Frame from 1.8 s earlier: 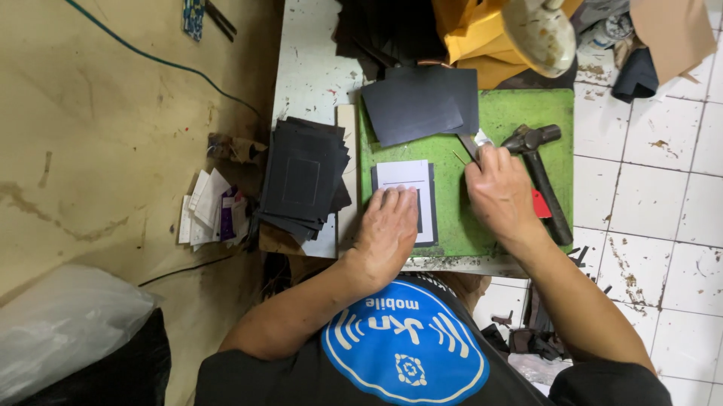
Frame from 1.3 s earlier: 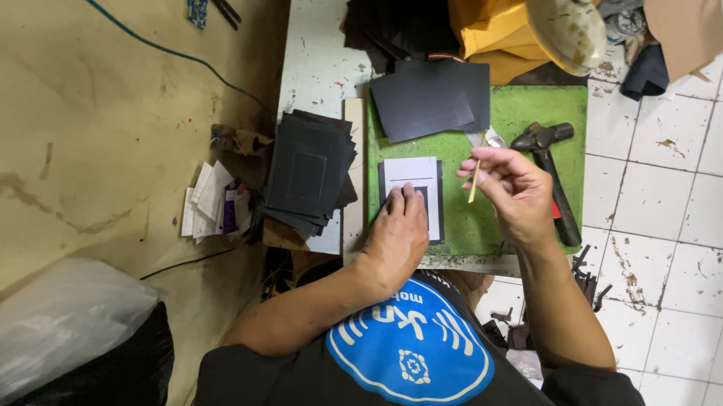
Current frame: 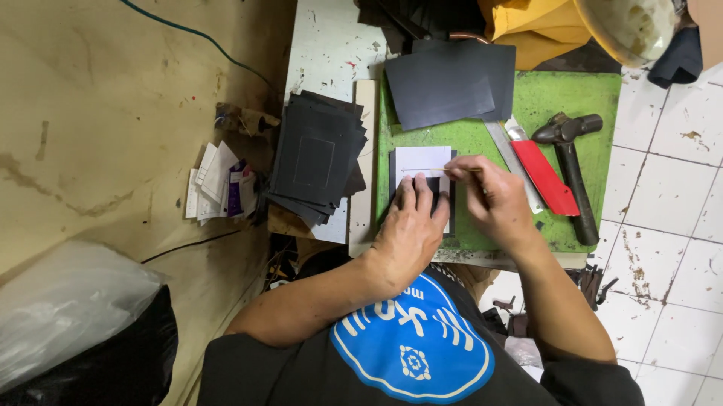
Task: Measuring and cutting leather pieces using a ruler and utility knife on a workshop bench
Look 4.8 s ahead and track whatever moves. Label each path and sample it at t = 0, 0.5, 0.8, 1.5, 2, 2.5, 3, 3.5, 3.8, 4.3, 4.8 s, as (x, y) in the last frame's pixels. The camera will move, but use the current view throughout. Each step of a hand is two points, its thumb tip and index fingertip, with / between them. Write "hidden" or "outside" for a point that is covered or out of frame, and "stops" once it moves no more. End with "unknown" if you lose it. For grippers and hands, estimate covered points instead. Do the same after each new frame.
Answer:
thin gold marking pen refill: (458, 170) (483, 181) (472, 190) (459, 194) (453, 231) (421, 228) (421, 204) (421, 179) (422, 179) (465, 176) (421, 184)
left hand: (432, 222)/(442, 194) (430, 221)/(441, 197) (422, 223)/(440, 198) (422, 231)/(436, 200) (424, 229)/(425, 191) (415, 224)/(407, 210) (423, 226)/(405, 205) (420, 230)/(404, 199) (420, 233)/(408, 194) (423, 233)/(408, 194) (420, 235)/(402, 204)
right hand: (458, 168)/(450, 171) (488, 176)/(477, 181) (471, 187)/(463, 188) (466, 201)/(454, 199) (467, 240)/(457, 236) (431, 234)/(417, 235) (423, 209)/(414, 214) (423, 172)/(417, 177) (425, 172)/(419, 176) (468, 171)/(463, 174) (424, 185)/(419, 188)

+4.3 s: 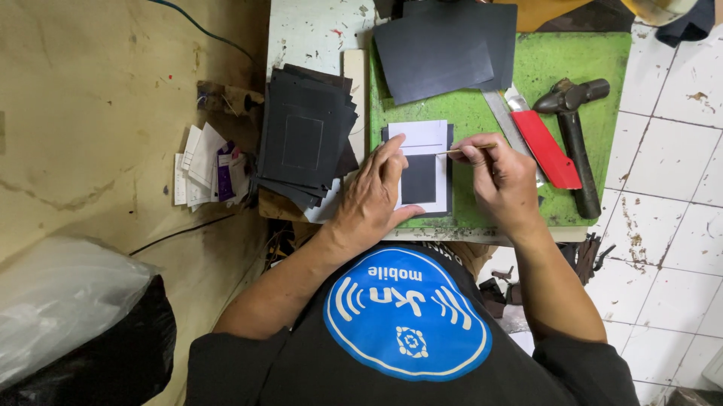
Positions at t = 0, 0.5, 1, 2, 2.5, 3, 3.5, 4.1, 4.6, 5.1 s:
white paper template: (418, 167) (419, 165) (419, 166) (507, 153) (499, 157) (481, 150) stops
black leather piece: (418, 173) (418, 173) (419, 172) (428, 198) (405, 194) (414, 184) (421, 197) (411, 190) (380, 197) (378, 196)
thin gold marking pen refill: (464, 150) (418, 159) hidden hidden hidden (485, 149) stops
red utility knife: (543, 143) (543, 143) (543, 143) hidden hidden (543, 140) (567, 155) (531, 150) stops
metal hole punch: hidden hidden hidden hidden hidden hidden hidden hidden (576, 148) (418, 209)
left hand: (421, 211)/(404, 171) (418, 213)/(398, 182) (415, 211)/(399, 184) (405, 191)/(394, 141) (448, 174)/(458, 176) (416, 214)/(413, 158) (413, 201)/(414, 165) (383, 168)/(390, 153) (352, 175)/(358, 155) (405, 224)/(401, 198)
right hand: (467, 144)/(462, 148) (421, 161)/(415, 164) (423, 218)/(415, 218) (523, 165)/(538, 146) (510, 141)/(520, 119) (552, 159)/(566, 139) (561, 178)/(579, 145) (571, 171)/(558, 163) (568, 181)/(574, 168) (417, 223)/(415, 212)

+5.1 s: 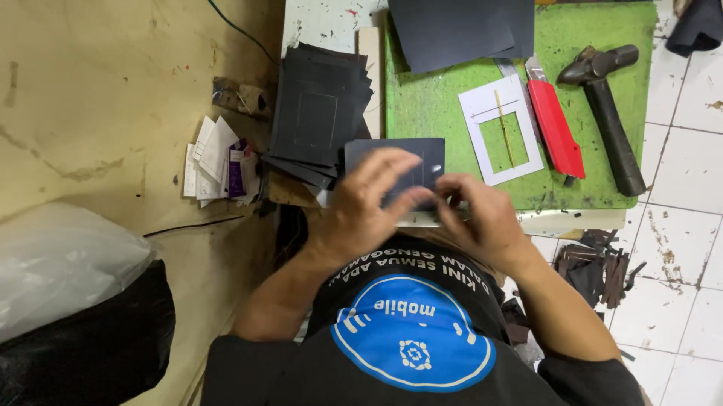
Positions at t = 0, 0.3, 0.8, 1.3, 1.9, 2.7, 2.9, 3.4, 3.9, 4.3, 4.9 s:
black leather piece: (393, 173) (393, 173) (393, 173) (393, 173) (393, 173) (393, 173) (393, 173) (393, 173) (446, 185) (361, 176) (431, 162)
black-handled hammer: (607, 115) (607, 115) (606, 107) (607, 106) (613, 102) (530, 249) (544, 196) (621, 102) (615, 107) stops
metal hole punch: (437, 184) (406, 179) (400, 177) (405, 181) (420, 194) (435, 201) (431, 196) (326, 184) (455, 175) (324, 127) (377, 173)
left hand: (425, 191)/(420, 163) (421, 180)/(422, 177) (413, 185)/(412, 181) (413, 186)/(414, 180) (426, 203)/(426, 187) (432, 201)/(436, 189) (431, 201)/(430, 185) (358, 193)/(338, 196) (445, 191)/(445, 184) (348, 147)/(342, 140) (395, 177)/(396, 172)
right hand: (436, 200)/(435, 186) (494, 170)/(497, 157) (600, 107)/(620, 91) (598, 108)/(619, 90) (602, 106)/(616, 90) (537, 257)/(516, 223) (550, 214)/(538, 178) (614, 104)/(629, 74) (478, 201)/(475, 177) (426, 174)/(434, 144) (481, 177)/(491, 148)

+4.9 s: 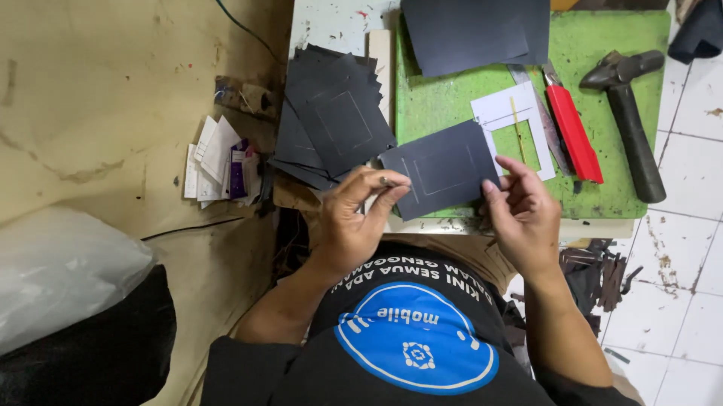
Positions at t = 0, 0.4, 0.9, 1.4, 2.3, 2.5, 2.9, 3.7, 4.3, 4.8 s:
black-handled hammer: (628, 120) (628, 120) (628, 120) (628, 116) (536, 219) (533, 223) (597, 161) (625, 114) (628, 113) (524, 221)
metal hole punch: (387, 183) (397, 186) (406, 183) (409, 182) (438, 190) (436, 192) (411, 180) (413, 175) (413, 178) (435, 193)
left hand: (406, 188)/(408, 182) (409, 188)/(414, 182) (414, 192)/(416, 180) (416, 192)/(418, 179) (417, 191)/(437, 178) (424, 190)/(438, 178) (407, 187)/(417, 179) (422, 188)/(422, 179) (421, 189)/(421, 176) (420, 193)/(435, 180)
right hand: (490, 187)/(501, 158) (495, 191)/(512, 159) (610, 136)/(643, 117) (606, 126)/(638, 99) (537, 244)/(528, 211) (538, 246)/(529, 206) (590, 181)/(584, 164) (615, 120)/(637, 86) (619, 121)/(639, 84) (527, 244)/(524, 205)

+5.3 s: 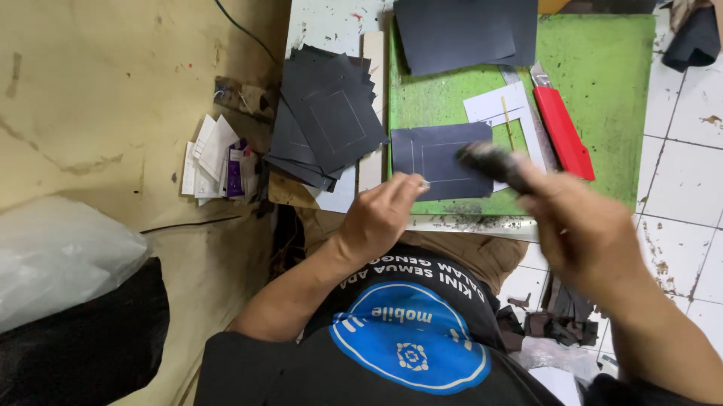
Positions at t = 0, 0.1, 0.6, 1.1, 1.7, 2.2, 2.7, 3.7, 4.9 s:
red utility knife: (561, 127) (561, 127) (561, 127) (571, 136) (560, 162) (569, 165) (572, 175) (585, 155) (651, 197)
steel ruler: (534, 122) (534, 122) (534, 122) (534, 122) (534, 122) (534, 122) (534, 122) (544, 145) (597, 146)
black-handled hammer: (525, 183) (593, 144) (610, 113) stops
metal hole punch: (421, 186) (389, 169) (446, 109) (450, 89) stops
left hand: (421, 190)/(422, 177) (400, 181)/(398, 175) (442, 127)/(429, 133) (427, 139)/(401, 140) (414, 196)/(388, 187) (401, 190)/(392, 192) (398, 194)/(388, 198) (417, 196)/(403, 195) (515, 160)/(509, 114)
right hand: (535, 206)/(521, 163) (587, 158)/(599, 117) (607, 117)/(621, 83) (557, 161)/(583, 137) (542, 174)/(570, 171) (555, 176)/(570, 181) (555, 187)/(567, 183) (555, 164)/(574, 168) (590, 205)/(596, 202)

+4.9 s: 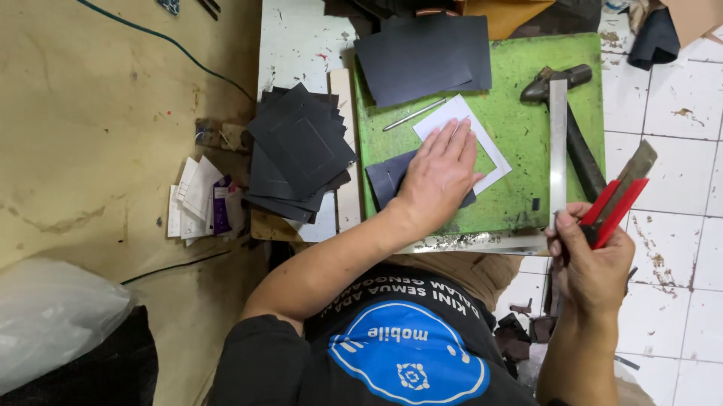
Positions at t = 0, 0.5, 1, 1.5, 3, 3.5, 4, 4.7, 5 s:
red utility knife: (613, 203) (458, 246) (442, 243) (442, 240) (440, 240) (468, 231) (418, 206) (410, 199) (415, 211)
steel ruler: (558, 158) (408, 201) (388, 197) (390, 194) (392, 194) (391, 191) (388, 190) stops
left hand: (485, 176)/(473, 133) (384, 210)/(375, 173) (401, 216)/(385, 176) (401, 215)/(387, 174) (402, 215)/(388, 173) (401, 216)/(388, 172) (402, 214)/(387, 171) (395, 217)/(386, 171) (397, 218)/(385, 173)
right hand: (559, 215)/(564, 211) (427, 260)/(429, 234) (410, 250)/(416, 228) (411, 246)/(416, 227) (412, 248)/(416, 228) (448, 253)/(462, 216) (417, 241)/(423, 198) (419, 246)/(413, 191) (421, 257)/(416, 205)

